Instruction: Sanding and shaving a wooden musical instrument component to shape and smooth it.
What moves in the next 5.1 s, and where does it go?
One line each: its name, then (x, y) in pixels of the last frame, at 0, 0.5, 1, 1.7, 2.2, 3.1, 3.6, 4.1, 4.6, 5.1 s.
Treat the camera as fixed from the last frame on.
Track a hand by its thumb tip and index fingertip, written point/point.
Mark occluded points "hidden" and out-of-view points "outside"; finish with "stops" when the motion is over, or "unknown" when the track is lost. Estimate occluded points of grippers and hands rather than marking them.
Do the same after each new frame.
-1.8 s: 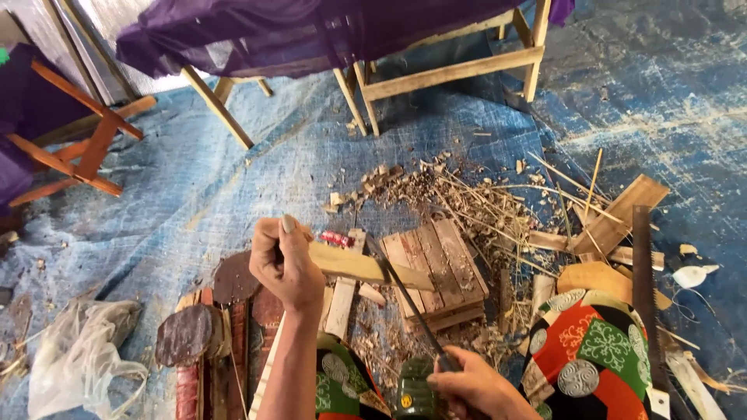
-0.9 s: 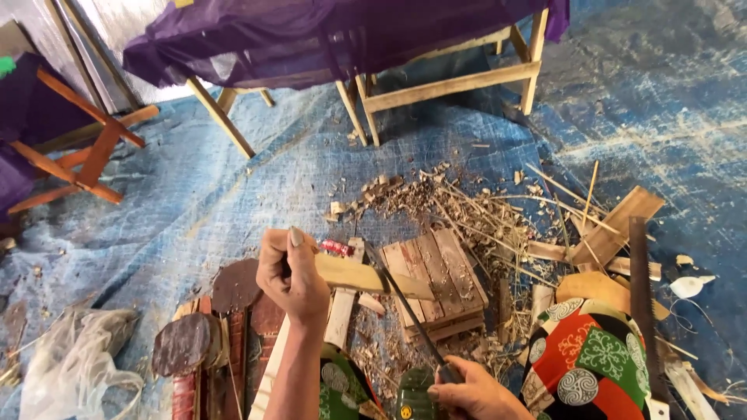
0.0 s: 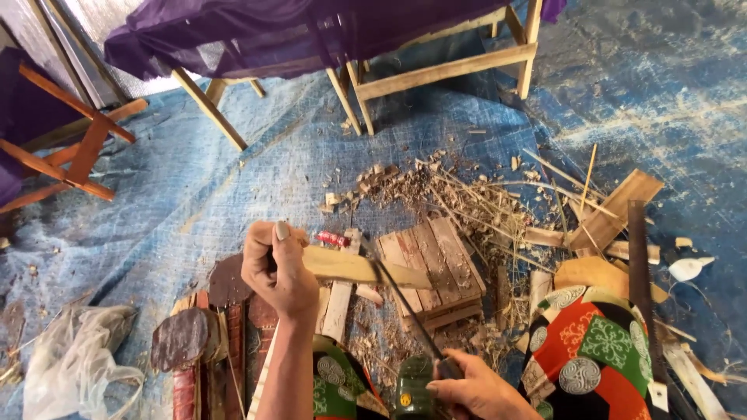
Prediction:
long pale wooden instrument neck: (345, 266) (346, 267) (347, 270) (311, 278) (271, 255) (257, 262) (269, 262) (275, 264) (261, 260) (255, 259)
curved hooked knife: (412, 315) (410, 324) (427, 324) (463, 343) (469, 319) (442, 348) (443, 364) (445, 365) (435, 367) (436, 367)
left hand: (279, 227)/(293, 242) (289, 231)/(302, 248) (284, 230)/(296, 251) (257, 243)/(221, 231) (231, 226)/(182, 214) (164, 250)/(176, 220) (138, 260)/(156, 231) (145, 261)/(161, 230) (149, 255)/(166, 219) (158, 252)/(172, 217)
right hand: (431, 390)/(439, 381) (425, 399)/(431, 388) (434, 376)/(444, 372) (468, 376)/(479, 377) (498, 386)/(497, 383) (485, 411)/(486, 396) outside/(479, 402) (488, 415)/(483, 404) outside/(470, 398) outside/(473, 392)

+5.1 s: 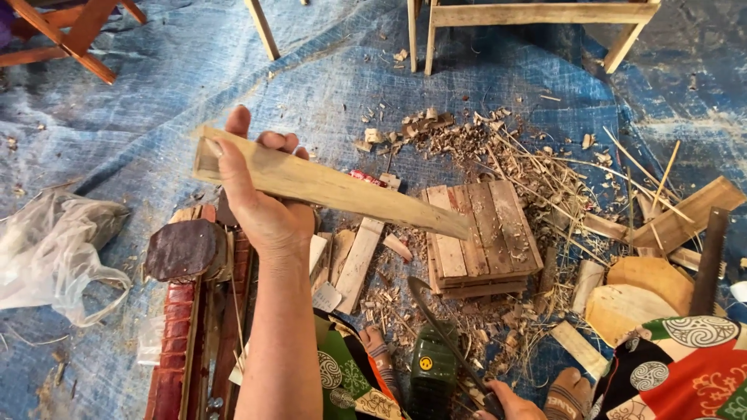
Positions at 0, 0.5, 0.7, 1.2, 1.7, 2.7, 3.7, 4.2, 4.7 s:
long pale wooden instrument neck: (335, 190) (337, 194) (349, 199) (374, 208) (423, 146) (441, 169) (362, 126) (380, 128) (373, 130)
curved hooked knife: (453, 352) (454, 354) (449, 358) (443, 370) stops
left hand: (226, 148)/(239, 112) (232, 147)/(248, 110) (235, 144)/(258, 109) (209, 151)/(256, 117) (359, 165)/(406, 155) (449, 198)/(461, 176) (375, 171)/(383, 150) (389, 171)/(397, 151) (387, 173)/(390, 144)
right hand: (478, 413)/(482, 384) (483, 404)/(481, 387) (483, 389)/(481, 353) (494, 287)/(503, 236) (491, 291)/(509, 245) (481, 312)/(480, 266) unknown

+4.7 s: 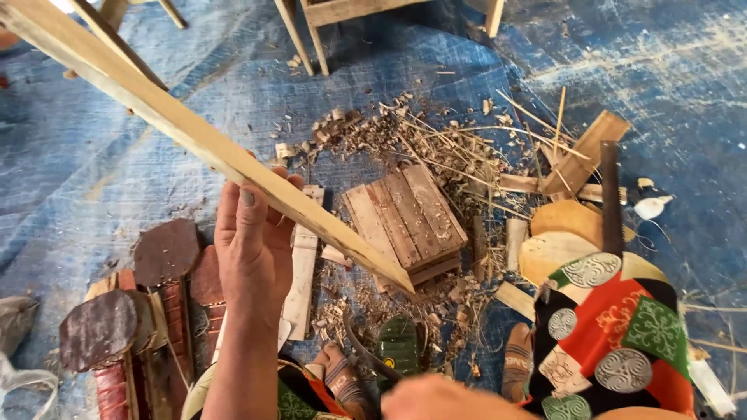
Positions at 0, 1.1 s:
long pale wooden instrument neck: (222, 154) (155, 231)
curved hooked knife: (385, 369) (394, 356)
left hand: (247, 196)/(253, 163) (49, 220)/(119, 183)
right hand: outside (425, 369)/(416, 366)

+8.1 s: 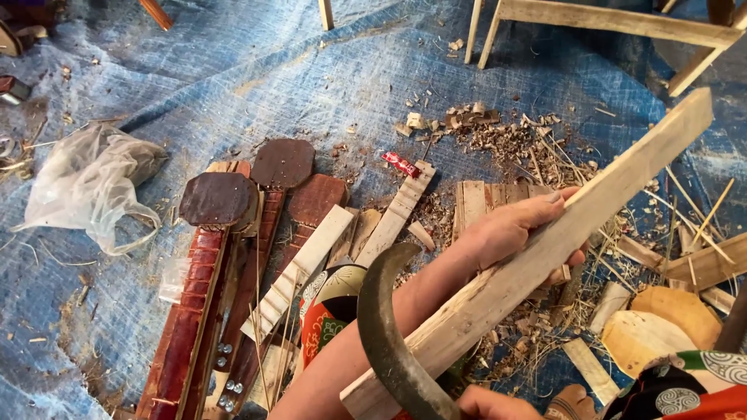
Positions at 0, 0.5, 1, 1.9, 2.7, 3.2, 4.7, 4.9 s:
curved hooked knife: hidden hidden (471, 336) (401, 373) (424, 359) (473, 324) (434, 351) (411, 370)
left hand: (559, 199)/(581, 190) (548, 193)/(570, 179) (559, 221)/(595, 196) (551, 213)/(578, 198) (550, 211)/(579, 200) (558, 213)/(585, 204) (561, 221)/(594, 210) (558, 220)/(586, 211)

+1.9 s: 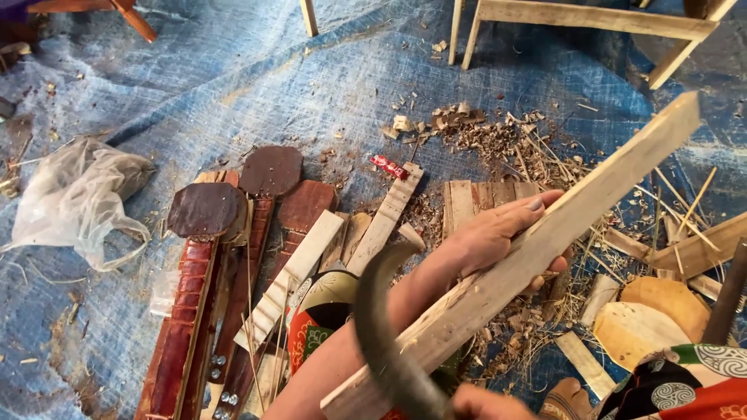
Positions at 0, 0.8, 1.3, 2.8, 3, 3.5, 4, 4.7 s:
curved hooked knife: (397, 373) (418, 358) (466, 321) (428, 349) (406, 370) (432, 350) (409, 372) (430, 354)
left hand: (537, 208)/(563, 192) (536, 206)/(564, 193) (544, 207)/(570, 198) (546, 215)/(579, 203) (545, 214)/(572, 204) (546, 214)/(574, 203) (551, 222)/(579, 213) (542, 223)/(569, 204)
right hand: (459, 417)/outside (468, 418)/(464, 413) (502, 379)/(495, 377) (477, 411)/(473, 403) outside/(457, 419) (480, 412)/(479, 405) (473, 414)/outside (476, 416)/(473, 407)

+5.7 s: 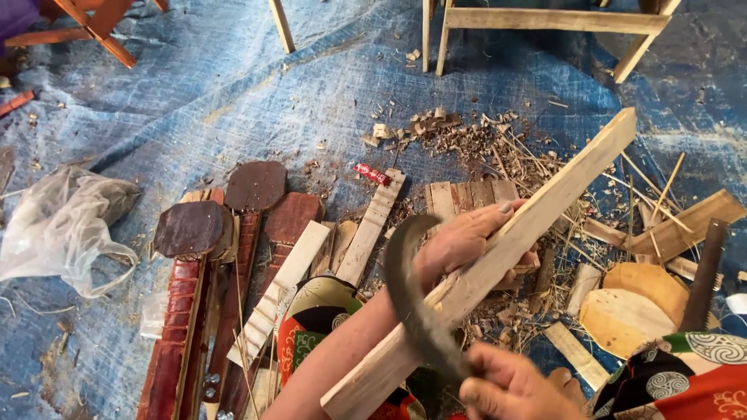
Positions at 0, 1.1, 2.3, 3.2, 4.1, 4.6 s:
long pale wooden instrument neck: (490, 266) (494, 264) (466, 287) (443, 279) (442, 269) (426, 294)
curved hooked knife: (430, 335) (439, 330) (581, 277) (554, 297) (558, 286) (554, 280)
left hand: (499, 243)/(531, 204) (515, 232)/(537, 202) (492, 219)/(509, 227) (454, 210)/(481, 231) (465, 240)/(473, 225) (440, 242)/(445, 241)
right hand: (466, 390)/(462, 383) (479, 384)/(470, 380) (608, 324)/(584, 327) (572, 346)/(557, 337) (575, 332)/(567, 336) (579, 319)/(562, 309)

